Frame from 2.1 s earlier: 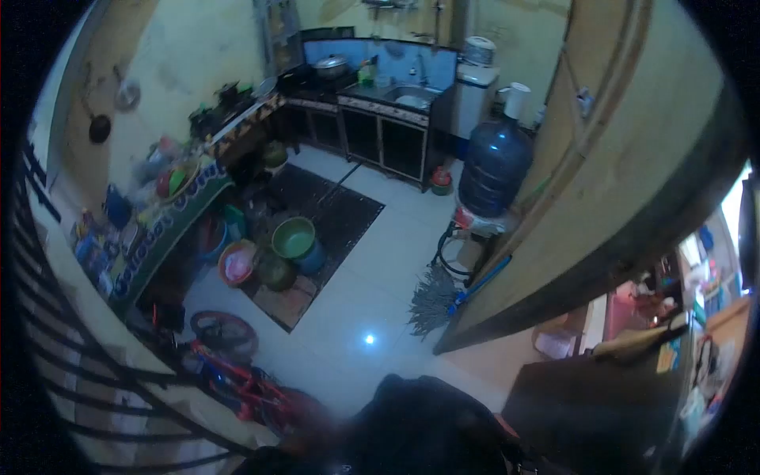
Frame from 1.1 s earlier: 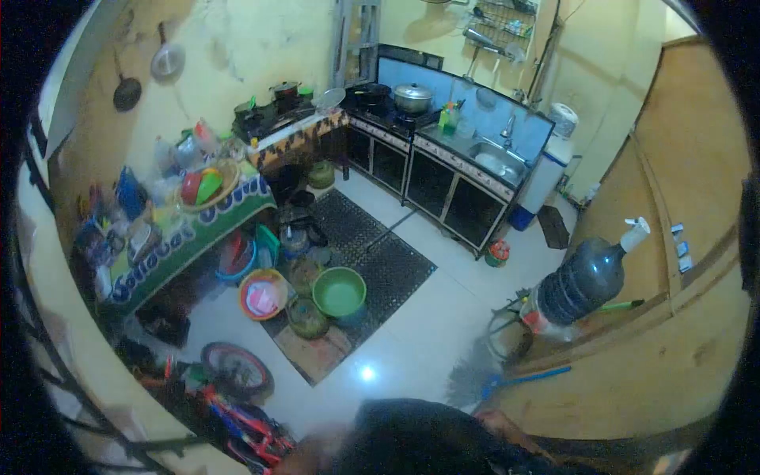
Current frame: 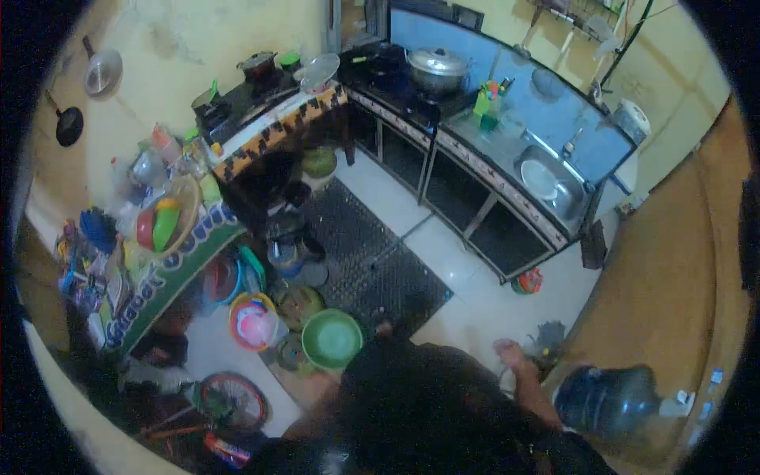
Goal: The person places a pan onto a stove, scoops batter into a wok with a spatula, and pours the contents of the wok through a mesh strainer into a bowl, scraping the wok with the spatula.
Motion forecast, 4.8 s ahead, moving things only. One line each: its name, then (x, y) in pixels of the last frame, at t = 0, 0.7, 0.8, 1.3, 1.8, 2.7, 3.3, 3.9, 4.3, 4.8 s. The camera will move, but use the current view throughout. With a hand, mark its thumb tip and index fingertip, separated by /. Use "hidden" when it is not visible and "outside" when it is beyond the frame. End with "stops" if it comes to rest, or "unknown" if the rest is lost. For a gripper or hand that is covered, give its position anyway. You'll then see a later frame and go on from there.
large long-handled mesh strainer: (318, 72) (318, 72) (318, 72) (321, 68) (322, 75) (520, 122) (578, 178) (582, 180) (572, 164) (563, 160)
left hand: (343, 386)/(343, 391) (322, 200)/(325, 208) (321, 186)/(326, 192) (285, 83)/(280, 81) (288, 86)/(288, 88) (424, 91)/(437, 89) (567, 170)/(567, 194) (548, 161)/(543, 176) (540, 153)/(533, 169) (562, 154)/(558, 173)
right hand: (493, 349)/(492, 348) (469, 244)/(469, 245) (463, 216)/(463, 216) (394, 138)/(397, 140) (368, 102)/(373, 106) (443, 94)/(451, 98) (553, 194)/(569, 190) (553, 186)/(557, 185) (549, 171)/(551, 169) (550, 177)/(568, 171)

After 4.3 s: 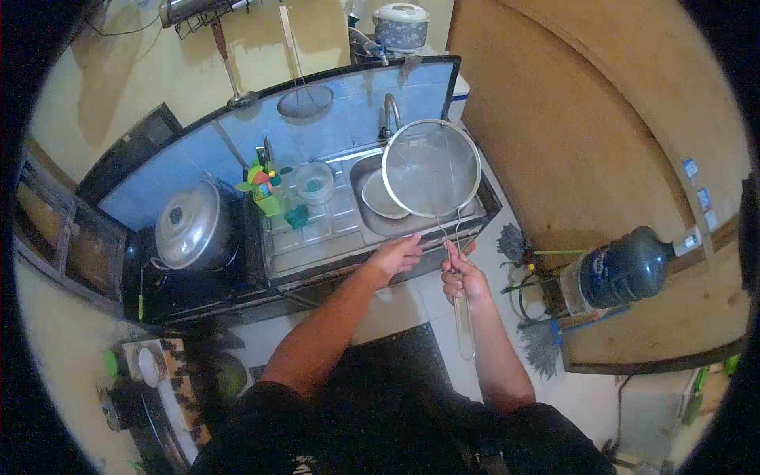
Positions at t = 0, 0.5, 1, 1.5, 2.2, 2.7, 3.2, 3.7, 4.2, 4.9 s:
large long-handled mesh strainer: (431, 170) (417, 180) (437, 159) (318, 129) (63, 348) hidden (62, 388) (71, 362) (93, 363) (96, 369)
metal spatula with green handle: (141, 290) (141, 290) (141, 290) (141, 290) (141, 290) (141, 290) (141, 284) (141, 270) (146, 273) (138, 269)
left hand: (416, 235)/(417, 243) (452, 222)/(448, 223) (471, 235)/(469, 236) (352, 329)/(366, 322) (144, 439)/(150, 434) (134, 455)/(139, 453) (127, 438)/(131, 436) (127, 419)/(134, 418) (145, 414)/(152, 416) (151, 421)/(155, 420)
right hand: (456, 255)/(450, 243) (459, 255)/(472, 227) (444, 264)/(454, 244) (346, 271)/(342, 256) (144, 364)/(146, 353) (135, 309)/(138, 295) (145, 302)/(141, 283) (149, 284)/(147, 272) (155, 289)/(156, 280) (145, 285)/(146, 276)

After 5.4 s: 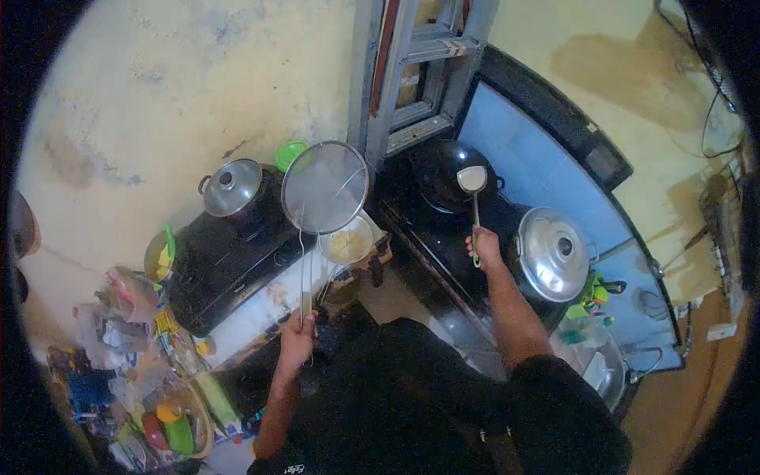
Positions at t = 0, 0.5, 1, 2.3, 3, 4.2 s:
large long-handled mesh strainer: (324, 189) (326, 189) (320, 196) (318, 189) (367, 173) (618, 407)
metal spatula with green handle: (476, 213) (475, 190) (484, 181) (491, 187) (513, 225) (598, 424)
left hand: (311, 315)/(316, 317) (315, 308)/(319, 313) (312, 306)/(317, 307) (303, 309)/(307, 303) (313, 300)/(319, 301) (567, 429)/(565, 431)
right hand: (475, 226)/(469, 230) (477, 219)/(483, 206) (478, 206)/(485, 188) (483, 211)/(487, 195) (512, 255)/(509, 245) (590, 436)/(593, 426)

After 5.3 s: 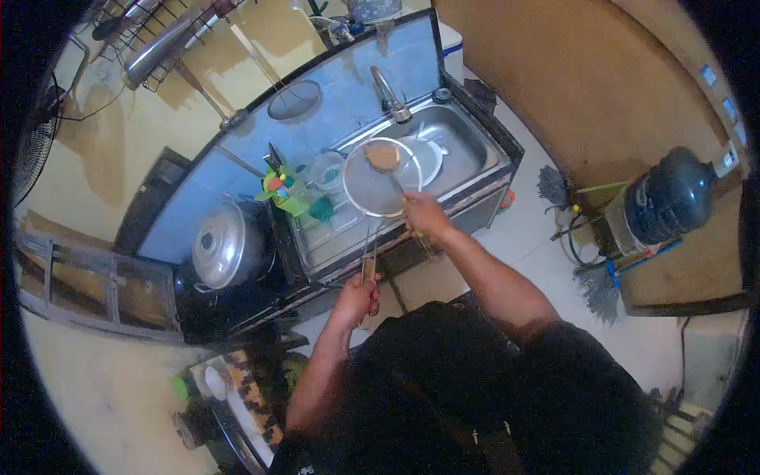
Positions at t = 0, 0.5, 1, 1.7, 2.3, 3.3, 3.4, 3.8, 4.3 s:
large long-handled mesh strainer: (382, 178) (380, 176) (372, 179) (404, 142) (422, 136) (410, 132) (419, 132) (406, 138) (429, 141)
metal spatula with green handle: (400, 191) (404, 190) (422, 193) (451, 190) (458, 192) stops
left hand: (373, 282)/(379, 278) (371, 283)/(377, 279) (362, 287)/(367, 285) (369, 255)/(366, 253) (373, 248)/(370, 246) (366, 243)/(362, 240) (371, 247)/(369, 243) (365, 244)/(361, 239) (381, 258)/(377, 254)
right hand: (405, 210)/(397, 201) (410, 213)/(405, 201) (436, 216)/(435, 201) (460, 207)/(455, 207) (468, 209)/(463, 207) (470, 212)/(463, 205) (469, 211)/(463, 205) (468, 212)/(464, 208) (464, 210)/(460, 212)

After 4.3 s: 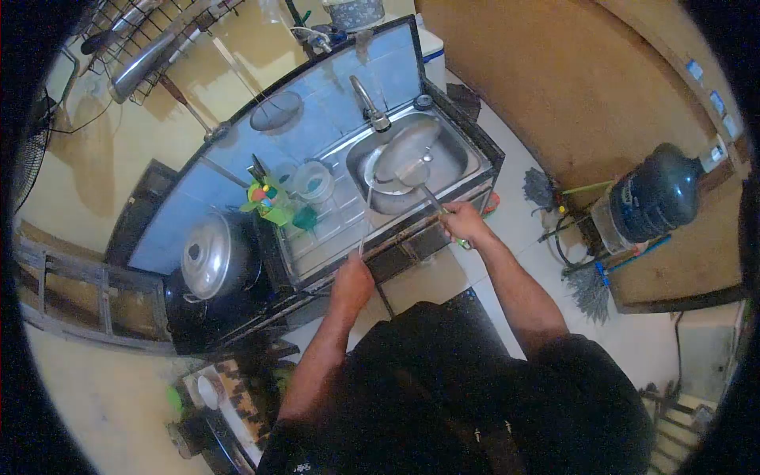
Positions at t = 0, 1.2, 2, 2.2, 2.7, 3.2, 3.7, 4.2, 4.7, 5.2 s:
large long-handled mesh strainer: (406, 150) (395, 134) (370, 152) (366, 152) (371, 154) (380, 155) (379, 174) (384, 179) (367, 170) (364, 163)
metal spatula with green handle: (435, 202) (433, 204) (446, 208) (420, 235) (402, 222) (397, 217) (390, 216) (381, 211) (404, 220) (395, 210)
left hand: (361, 267)/(357, 263) (350, 255)/(346, 251) (353, 270)/(357, 264) (357, 279)/(362, 270) (354, 279)/(360, 272) (358, 274)/(364, 269) (360, 285)/(367, 281) (361, 291)/(367, 284) (353, 280)/(359, 275) (352, 277)/(356, 271)
right hand: (443, 217)/(439, 219) (445, 225)/(439, 221) (457, 234)/(452, 219) (443, 257)/(435, 240) (420, 239)/(410, 222) (406, 230)/(395, 218) (399, 230)/(390, 219) (392, 224)/(383, 214) (413, 234)/(405, 223) (405, 229)/(396, 218)

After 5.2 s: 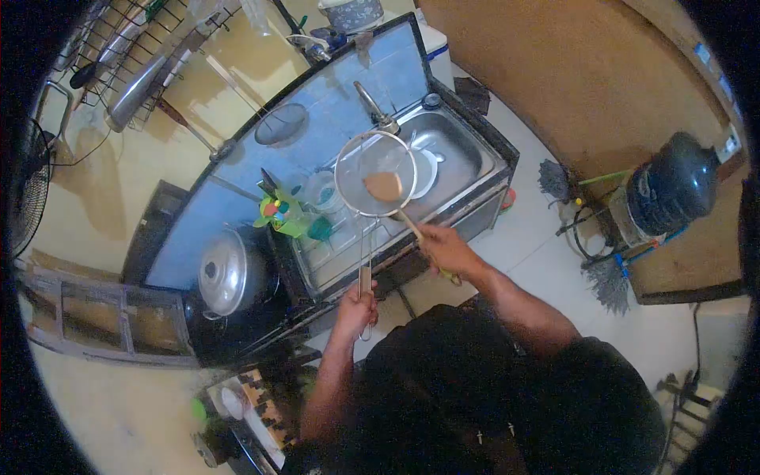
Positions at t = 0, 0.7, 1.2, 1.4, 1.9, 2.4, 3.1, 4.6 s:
large long-handled mesh strainer: (375, 175) (367, 185) (353, 168) (385, 162) (368, 150) (371, 156) (365, 154) (342, 175)
metal spatula with green handle: (410, 223) (405, 222) (434, 210) (429, 210) (436, 214) (426, 217) (425, 215) (436, 213)
left hand: (370, 292)/(374, 285) (364, 295)/(368, 292) (335, 296)/(334, 289) (350, 282)/(347, 278) (347, 282)/(345, 279) (345, 275)/(342, 271) (341, 273)/(337, 267) (344, 294)/(345, 286)
right hand: (422, 243)/(412, 231) (416, 243)/(410, 229) (448, 227)/(443, 214) (444, 228)/(438, 212) (446, 234)/(444, 222) (442, 241)/(439, 226) (440, 239)/(436, 222) (450, 241)/(448, 221)

